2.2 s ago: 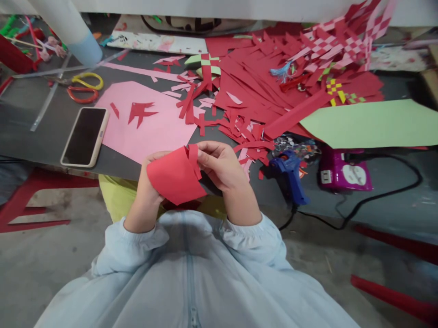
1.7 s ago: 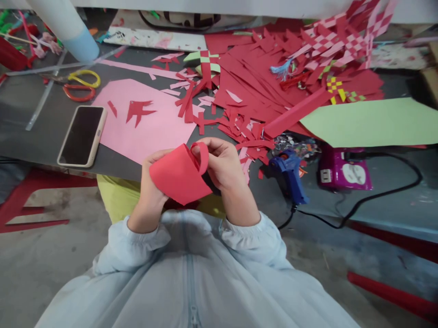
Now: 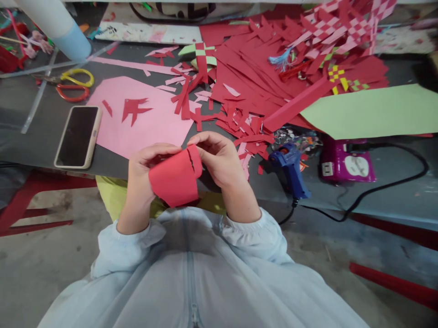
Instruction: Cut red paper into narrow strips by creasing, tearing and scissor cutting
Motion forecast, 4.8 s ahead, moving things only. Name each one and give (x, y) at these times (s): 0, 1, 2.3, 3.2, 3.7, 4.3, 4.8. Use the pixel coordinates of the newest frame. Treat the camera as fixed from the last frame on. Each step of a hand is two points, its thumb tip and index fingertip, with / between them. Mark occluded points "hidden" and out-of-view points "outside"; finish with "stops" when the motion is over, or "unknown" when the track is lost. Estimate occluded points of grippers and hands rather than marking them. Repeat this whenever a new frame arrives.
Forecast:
wide red paper rectangle: (174, 179) (169, 168) (188, 180) (191, 207) (183, 199) (184, 206) (185, 204)
narrow red paper strip: (196, 161) (193, 173) hidden (173, 224) (163, 216) (163, 222) (162, 222)
left hand: (182, 163)/(178, 154) (148, 153)/(161, 150) (186, 183)/(193, 169) (171, 183)/(170, 188) (174, 185)/(172, 186) (174, 183)/(173, 189) (177, 182)/(173, 185)
right hand: (190, 149)/(192, 146) (192, 162)/(196, 155) (187, 169)/(184, 160) (189, 186)/(181, 181) (181, 186)/(176, 191) (174, 189)/(179, 192) (175, 186)/(180, 187)

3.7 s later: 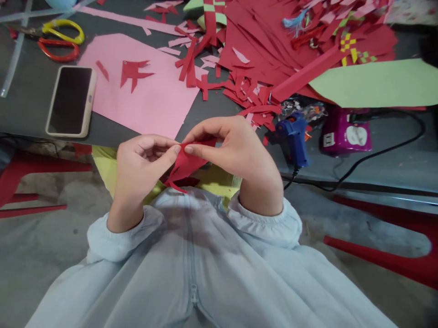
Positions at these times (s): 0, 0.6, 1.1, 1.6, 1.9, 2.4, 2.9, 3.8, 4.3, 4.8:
wide red paper rectangle: (190, 162) (192, 168) (193, 166) (198, 170) (195, 169) (191, 176) (191, 170) (193, 167) (191, 164) (190, 163)
narrow red paper strip: (169, 179) (170, 184) (169, 183) (178, 181) (173, 180) (174, 190) (168, 186) (170, 176) stops

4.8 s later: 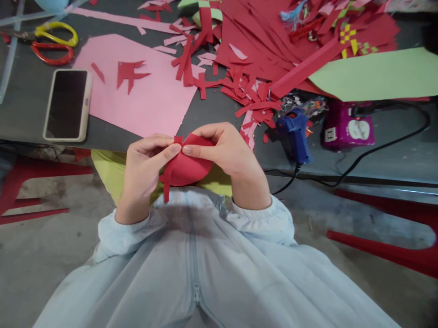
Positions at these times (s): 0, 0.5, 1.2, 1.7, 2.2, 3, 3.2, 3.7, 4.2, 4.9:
wide red paper rectangle: (190, 165) (192, 166) (194, 158) (190, 140) (205, 94) (189, 99) stops
narrow red paper strip: (167, 179) (167, 188) (170, 166) (143, 158) (133, 168) (183, 167) (199, 144) (186, 135) (179, 127) (204, 127)
left hand: (182, 147)/(174, 149) (183, 153)/(176, 150) (178, 140)/(171, 142) (121, 119)/(119, 130) (112, 119)/(110, 130) (193, 152)/(184, 151) (198, 169)/(191, 163) (189, 147)/(186, 149) (182, 144)/(180, 143) (194, 153)/(194, 155)
right hand: (178, 153)/(184, 151) (180, 156)/(187, 153) (180, 143)/(186, 143) (207, 105)/(205, 105) (238, 100)/(255, 71) (192, 125)/(197, 129) (224, 96)/(228, 103) (188, 152)/(182, 155) (189, 151)/(184, 153) (195, 132)/(201, 146)

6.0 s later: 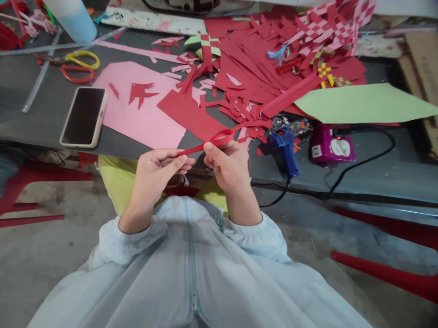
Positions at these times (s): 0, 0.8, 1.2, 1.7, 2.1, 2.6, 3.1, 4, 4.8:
narrow red paper strip: (209, 143) (200, 147) (198, 148) (197, 147) (196, 147) (193, 146) (177, 110) (173, 73) hidden
left hand: (189, 155)/(186, 154) (182, 160)/(179, 164) (180, 161)/(176, 166) (179, 161)/(175, 165) (178, 160)/(174, 164) (170, 159)/(165, 164) (157, 115)/(150, 120) (163, 79)/(161, 77) (170, 120)/(170, 103)
right hand: (204, 143)/(211, 152) (216, 134)/(220, 145) (213, 134)/(217, 149) (212, 134)/(216, 149) (210, 135)/(215, 147) (208, 134)/(214, 146) (227, 105)/(220, 125) (196, 126)/(198, 140) (182, 163)/(189, 174)

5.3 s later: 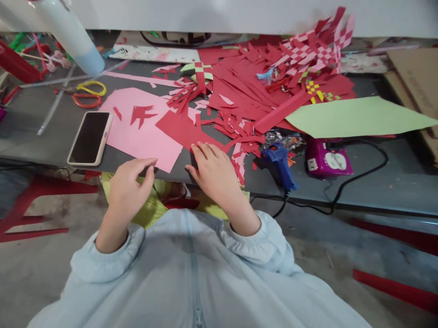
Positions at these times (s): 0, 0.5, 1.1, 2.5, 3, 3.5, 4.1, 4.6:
wide red paper rectangle: (189, 135) (178, 164) (178, 167) (176, 174) (184, 193) (200, 194) (192, 161) (193, 164)
left hand: (151, 169)/(157, 162) (170, 192)/(174, 190) (169, 194)/(175, 194) (179, 178)/(183, 197) (183, 204)/(182, 206) (178, 211)/(178, 211) (169, 185)/(170, 167) (172, 185)/(172, 177)
right hand: (189, 165)/(192, 145) (188, 189)/(185, 174) (203, 188)/(202, 165) (216, 192)/(210, 197) (203, 201)/(199, 191) (221, 190)/(222, 182) (227, 169)/(222, 167) (230, 166)/(223, 164)

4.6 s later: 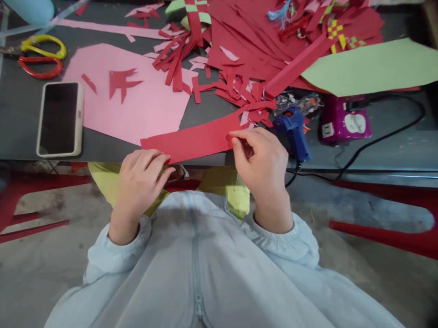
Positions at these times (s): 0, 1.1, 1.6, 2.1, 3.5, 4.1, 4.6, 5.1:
left hand: (171, 169)/(169, 160) (179, 187)/(185, 175) (179, 189)/(179, 173) (179, 190)/(181, 173) (178, 184)/(187, 179) (178, 183)/(188, 178) (178, 184)/(188, 179) (182, 192)/(194, 191)
right hand: (237, 141)/(227, 139) (179, 153)/(178, 159) (179, 154)/(178, 159) (179, 161)/(177, 158) (224, 163)/(238, 129) (225, 162)/(229, 144) (226, 163)/(226, 148) (225, 163)/(227, 148)

